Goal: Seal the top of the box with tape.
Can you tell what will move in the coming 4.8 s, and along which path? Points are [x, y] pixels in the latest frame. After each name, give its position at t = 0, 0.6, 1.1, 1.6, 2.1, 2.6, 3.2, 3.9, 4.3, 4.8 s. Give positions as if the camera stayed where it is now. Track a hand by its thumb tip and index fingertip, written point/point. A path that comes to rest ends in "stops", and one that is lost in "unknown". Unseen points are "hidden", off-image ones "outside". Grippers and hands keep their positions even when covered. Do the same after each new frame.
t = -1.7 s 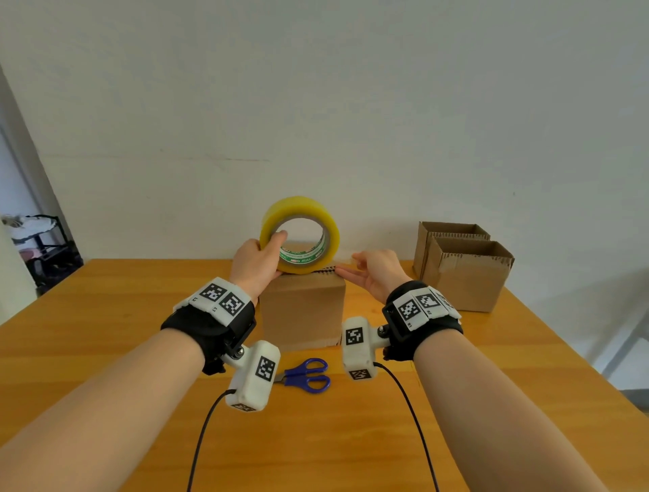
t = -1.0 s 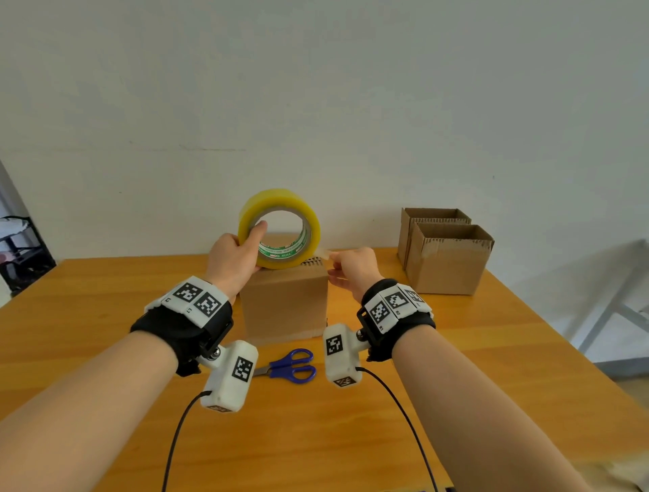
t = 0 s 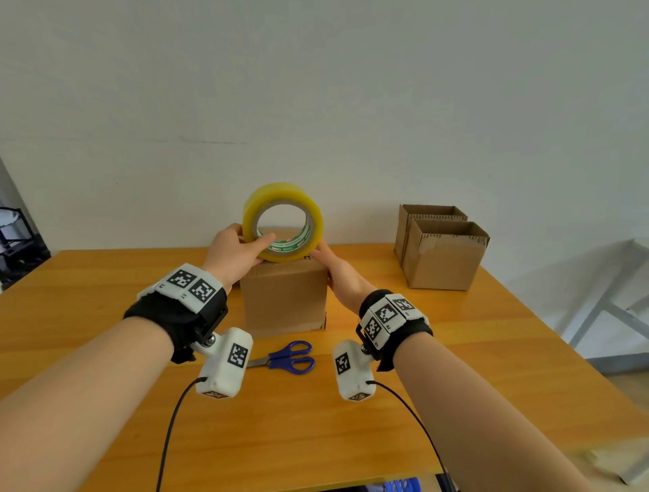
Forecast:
yellow tape roll: [283, 222] [283, 223] [230, 226] [205, 246] [204, 249] [210, 252] [208, 255] [209, 258] stops
left hand: [273, 230]/[263, 230] [266, 227]/[255, 234] [201, 210]/[194, 208] [177, 232]/[173, 223] [177, 235]/[175, 227] [185, 240]/[180, 234] [182, 244]/[178, 239] [185, 248]/[179, 244] stops
right hand: [302, 247]/[303, 234] [291, 291]/[300, 242] [292, 292]/[308, 234] [289, 291]/[304, 236] [290, 290]/[302, 238] [294, 288]/[310, 234] [294, 285]/[322, 234] [291, 285]/[299, 237] [279, 285]/[286, 236] [255, 282]/[250, 244]

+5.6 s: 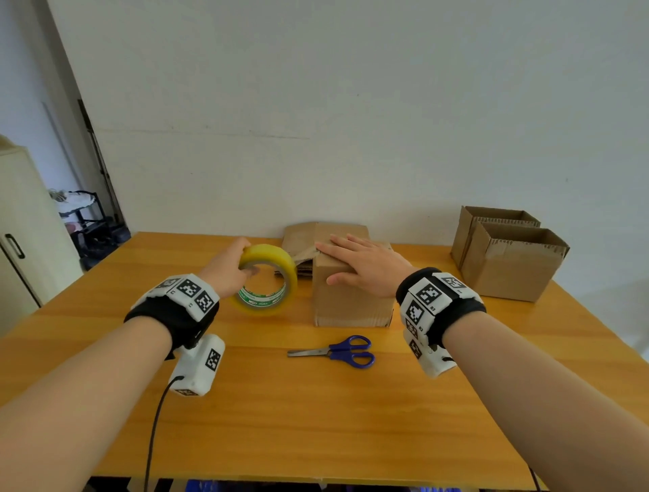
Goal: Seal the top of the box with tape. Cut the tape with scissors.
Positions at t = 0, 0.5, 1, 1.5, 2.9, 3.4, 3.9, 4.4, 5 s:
yellow tape roll: [265, 278] [272, 287] [277, 295] [270, 293] [271, 295] [269, 293] [270, 294] [275, 281] [262, 278]
blue-handled scissors: [338, 352] [338, 352] [338, 352] [336, 352] [337, 304] [327, 293] [331, 292] stops
left hand: [258, 267]/[254, 254] [285, 265]/[273, 260] [301, 264]/[291, 264] [298, 268]/[289, 260] [302, 270]/[294, 256] [300, 270]/[297, 255] [300, 273]/[296, 255] [296, 281]/[297, 261] [273, 288]/[274, 269]
right hand: [326, 276]/[318, 240] [342, 275]/[329, 239] [358, 275]/[349, 249] [356, 359]/[352, 339] [331, 300]/[342, 332] [319, 290]/[330, 314] [322, 293]/[332, 314] [325, 301]/[337, 317] [326, 297]/[338, 313]

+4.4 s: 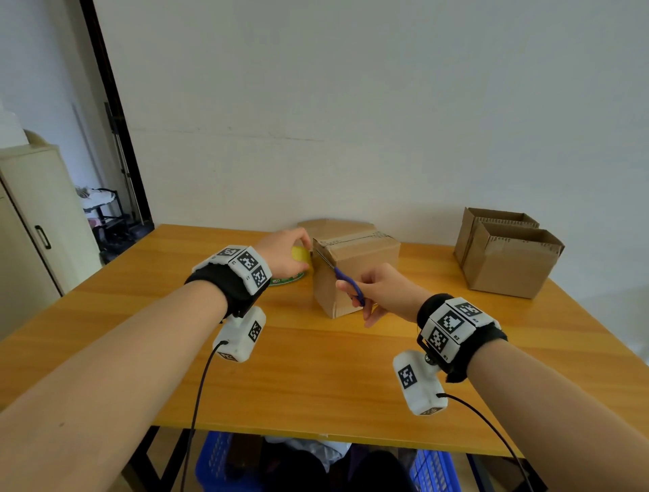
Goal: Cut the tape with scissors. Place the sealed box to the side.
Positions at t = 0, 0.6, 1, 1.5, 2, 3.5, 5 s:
yellow tape roll: [290, 265] [279, 262] [278, 286] [278, 307] [285, 299] stops
blue-handled scissors: [340, 276] [341, 272] [341, 278] [341, 279] [342, 282] [346, 322] [340, 326]
left hand: [308, 267]/[310, 249] [288, 273]/[289, 256] [299, 273]/[291, 275] [290, 314]/[290, 286] [291, 264]/[333, 240] [337, 256]/[328, 247] [338, 254]/[336, 234]
right hand: [335, 282]/[345, 299] [336, 280]/[346, 295] [336, 286]/[344, 299] [335, 288]/[345, 300] [333, 288]/[346, 303] [353, 347]/[363, 328] [366, 243]/[373, 231]

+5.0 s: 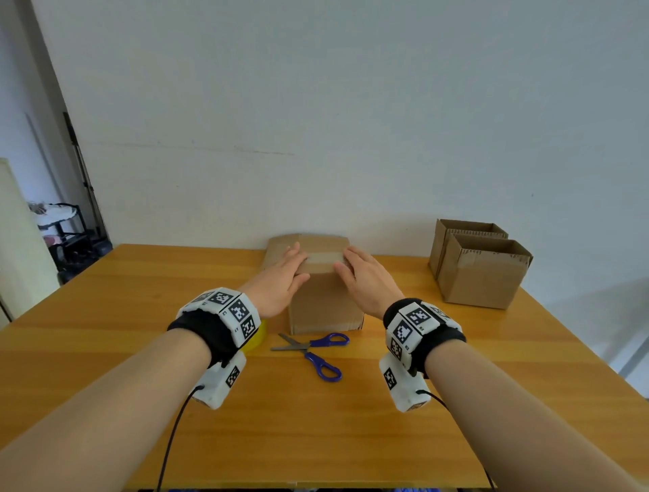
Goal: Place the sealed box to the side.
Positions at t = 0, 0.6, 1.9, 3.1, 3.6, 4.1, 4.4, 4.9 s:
small cardboard box: [326, 291] [326, 290] [326, 292] [342, 271] [349, 278] [441, 297] [504, 312] [516, 300]
left hand: [307, 275]/[306, 252] [316, 274]/[289, 245] [310, 273]/[297, 291] [308, 254]/[313, 260] [316, 242]/[322, 248] [415, 269]/[413, 270] [481, 285]/[472, 280] [493, 279]/[478, 266]
right hand: [336, 262]/[344, 248] [335, 262]/[341, 262] [334, 260]/[343, 275] [384, 294]/[382, 258] [386, 250]/[387, 251] [493, 276]/[483, 265] [559, 292]/[546, 282] [566, 287]/[554, 275]

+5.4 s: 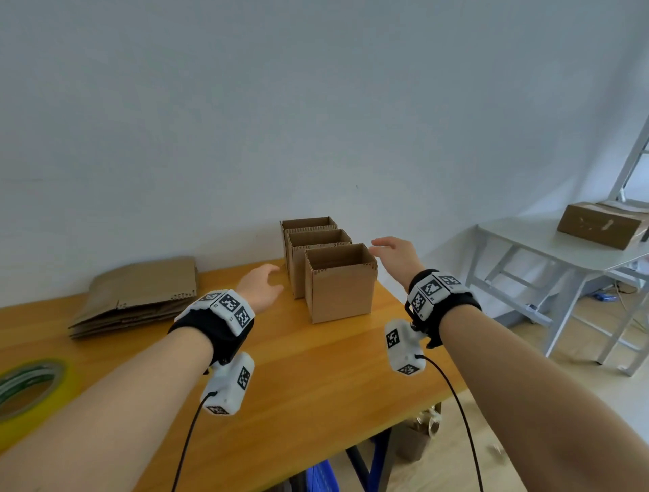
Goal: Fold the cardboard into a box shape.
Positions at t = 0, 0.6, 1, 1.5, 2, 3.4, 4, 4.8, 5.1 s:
small cardboard box: [137, 289] [137, 289] [137, 289] [137, 286] [142, 275] [183, 301] [183, 304] [174, 304] [171, 305]
left hand: [280, 283]/[277, 264] [139, 276]/[154, 276] [68, 293]/[79, 292] [101, 299]/[85, 310] [113, 297]/[94, 287] [144, 330]/[135, 304] [129, 321]/[133, 302] [108, 287]/[133, 295] [104, 284]/[127, 291]
right hand: [371, 248]/[371, 242] [236, 257]/[238, 251] [177, 272]/[183, 269] [163, 279]/[181, 270] [171, 273]/[196, 259] [216, 297]/[237, 273] [216, 294]/[226, 278] [221, 270]/[221, 280] [217, 275]/[213, 282]

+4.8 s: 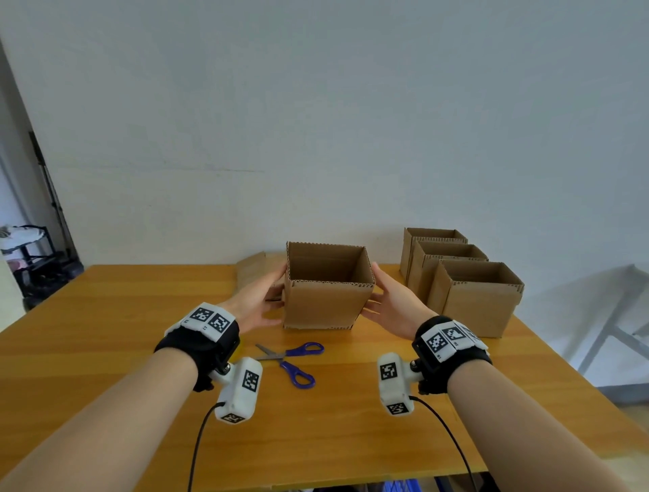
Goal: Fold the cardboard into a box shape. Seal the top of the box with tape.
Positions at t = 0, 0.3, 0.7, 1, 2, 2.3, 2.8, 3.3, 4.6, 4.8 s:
yellow tape roll: [200, 328] [200, 328] [200, 328] [200, 328] [200, 328] [200, 328] [200, 328] [200, 328] [200, 328] [215, 336]
small cardboard box: [327, 287] [324, 287] [323, 287] [323, 288] [309, 290] [310, 291] [312, 295] [311, 296] [309, 301] [309, 302]
left hand: [292, 262]/[297, 273] [287, 259]/[289, 269] [290, 265]/[292, 266] [290, 268]/[289, 269] [285, 280]/[274, 262] [276, 273]/[275, 264] [295, 274]/[288, 272] [291, 272]/[280, 249] [236, 357]/[226, 331] [233, 352]/[218, 341]
right hand: [369, 265]/[360, 274] [366, 268]/[354, 275] [356, 274]/[354, 268] [351, 284]/[354, 267] [346, 281]/[341, 283] [343, 270]/[348, 270] [338, 267]/[349, 267] [337, 268]/[350, 263] [301, 277]/[308, 266] [301, 279]/[309, 264]

